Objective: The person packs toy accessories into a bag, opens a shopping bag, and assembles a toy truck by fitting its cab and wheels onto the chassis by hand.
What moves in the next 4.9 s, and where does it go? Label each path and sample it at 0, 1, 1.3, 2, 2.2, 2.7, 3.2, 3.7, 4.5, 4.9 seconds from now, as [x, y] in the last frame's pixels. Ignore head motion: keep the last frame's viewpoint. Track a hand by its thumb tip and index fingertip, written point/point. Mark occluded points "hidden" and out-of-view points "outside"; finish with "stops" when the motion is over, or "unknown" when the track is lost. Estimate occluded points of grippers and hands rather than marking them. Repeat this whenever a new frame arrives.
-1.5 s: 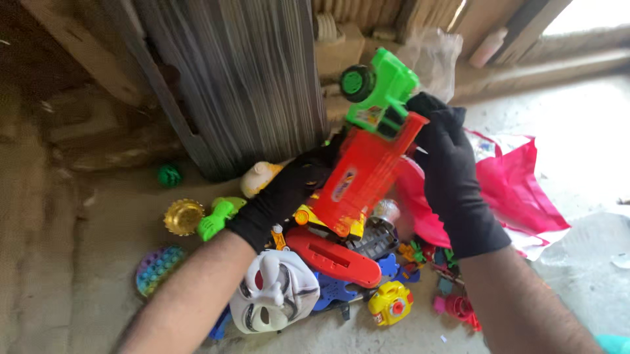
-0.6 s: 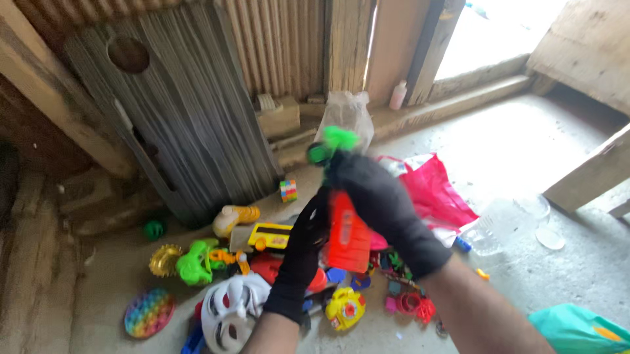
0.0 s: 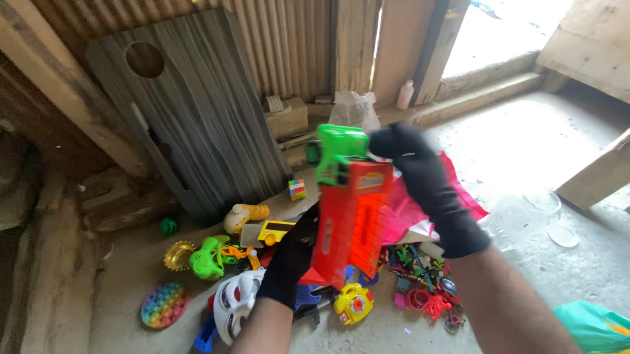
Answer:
green and red toy dump truck: [348, 197] [320, 190] [324, 201] [335, 184] [326, 185] [312, 178] [309, 175] [316, 167] [309, 157] [297, 161]
dark grey cloth: [389, 141] [335, 119] [348, 122] [385, 107] [417, 128] [377, 123] [365, 121] [362, 129] [327, 134] [329, 131]
left hand: [310, 225]/[321, 204] [299, 184]/[310, 167] [321, 210]/[313, 163] [332, 209]/[316, 152] [320, 204]/[313, 150] [285, 180]/[304, 149] [275, 168]/[296, 149] [292, 166]/[306, 138] [318, 164]/[299, 134] [276, 151]/[291, 138]
right hand: [394, 141]/[387, 131] [340, 129]/[331, 115] [354, 144]/[344, 124] [407, 128]/[395, 116] [414, 130]/[413, 121] [389, 137]/[375, 125] [355, 145]/[352, 126] [361, 145]/[356, 123] [340, 148]/[325, 141] [333, 164]/[320, 150]

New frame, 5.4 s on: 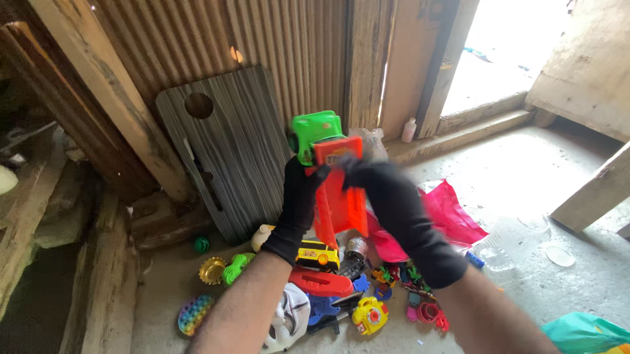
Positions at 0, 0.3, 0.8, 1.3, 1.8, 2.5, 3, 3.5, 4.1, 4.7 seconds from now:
green and red toy dump truck: [333, 169] [346, 178] [325, 186] [322, 190] [342, 175] [335, 178] [315, 167] [305, 155] [343, 162] [360, 190]
dark grey cloth: [352, 171] [376, 157] [400, 146] [367, 189] [385, 180] [383, 179] [339, 187] [336, 184] [378, 135] [373, 139]
left hand: [324, 168]/[323, 159] [355, 177]/[343, 163] [303, 165]/[331, 159] [295, 168]/[324, 165] [315, 158]/[322, 159] [314, 167]/[325, 158] [315, 163]/[321, 151] [293, 155]/[299, 146] [356, 178]/[325, 150] [357, 206]/[345, 152]
right hand: [359, 188]/[354, 187] [371, 167]/[365, 167] [404, 160]/[397, 137] [359, 194]/[357, 191] [381, 192]/[378, 170] [380, 179]/[375, 173] [343, 206]/[329, 201] [335, 208]/[323, 195] [369, 150]/[372, 139] [376, 156]/[369, 138]

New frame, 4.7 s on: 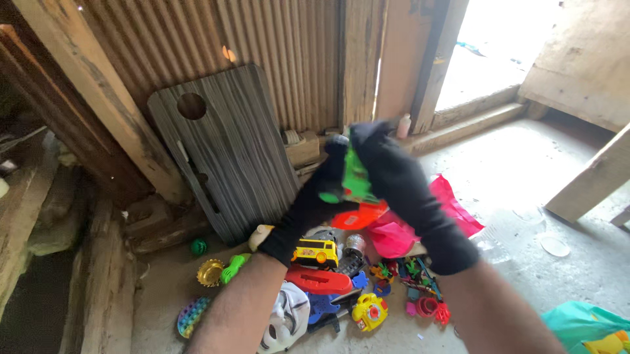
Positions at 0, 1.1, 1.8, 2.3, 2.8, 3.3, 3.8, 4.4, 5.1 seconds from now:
green and red toy dump truck: [354, 189] [327, 171] [321, 148] [313, 143] [331, 165] [313, 163] [325, 166] [349, 180] [352, 205]
dark grey cloth: [366, 138] [351, 156] [344, 175] [361, 157] [375, 155] [348, 190] [372, 174] [371, 154] [366, 147]
left hand: [353, 206]/[339, 151] [337, 175]/[339, 164] [318, 175]/[314, 153] [294, 163]/[306, 150] [293, 165]/[310, 154] [281, 164]/[301, 153] [296, 164]/[309, 152] [353, 189]/[337, 159] [347, 219]/[345, 175]
right hand: [369, 155]/[362, 136] [342, 187]/[335, 161] [336, 192]/[333, 185] [352, 178]/[348, 159] [380, 152]/[375, 143] [350, 200]/[345, 196] [369, 182]/[367, 176] [363, 172]/[360, 163] [356, 160]/[351, 152]

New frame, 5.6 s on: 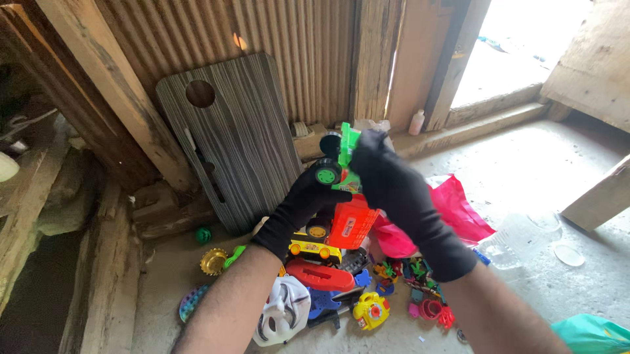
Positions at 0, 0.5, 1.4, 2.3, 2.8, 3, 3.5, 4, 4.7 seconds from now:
green and red toy dump truck: [346, 189] [352, 188] [348, 193] [344, 191] [324, 182] [338, 195] [332, 172] [334, 193] [340, 184]
dark grey cloth: [369, 148] [378, 146] [371, 134] [371, 141] [337, 151] [351, 140] [341, 145] [368, 140] [343, 154]
left hand: [346, 201]/[344, 171] [351, 206]/[345, 162] [350, 195]/[348, 164] [321, 180]/[335, 164] [322, 175]/[321, 154] [341, 190]/[334, 159] [328, 168]/[328, 159] [322, 202]/[324, 182] [336, 179]/[339, 168]
right hand: [370, 172]/[363, 155] [377, 151]/[369, 147] [363, 172]/[354, 137] [363, 141]/[357, 133] [337, 183]/[335, 172] [335, 168]/[335, 147] [344, 185]/[327, 152] [372, 152]/[357, 131] [345, 177]/[333, 154]

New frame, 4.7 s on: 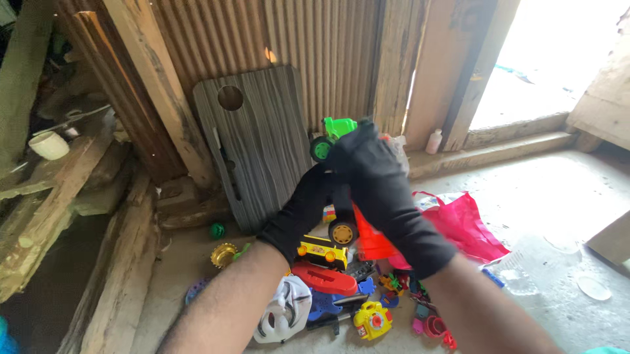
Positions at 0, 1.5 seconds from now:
green and red toy dump truck: [349, 182] [341, 170]
dark grey cloth: [352, 148] [338, 175]
left hand: [346, 176]/[351, 167] [329, 170]/[334, 158]
right hand: [353, 170]/[343, 147] [347, 191]/[337, 180]

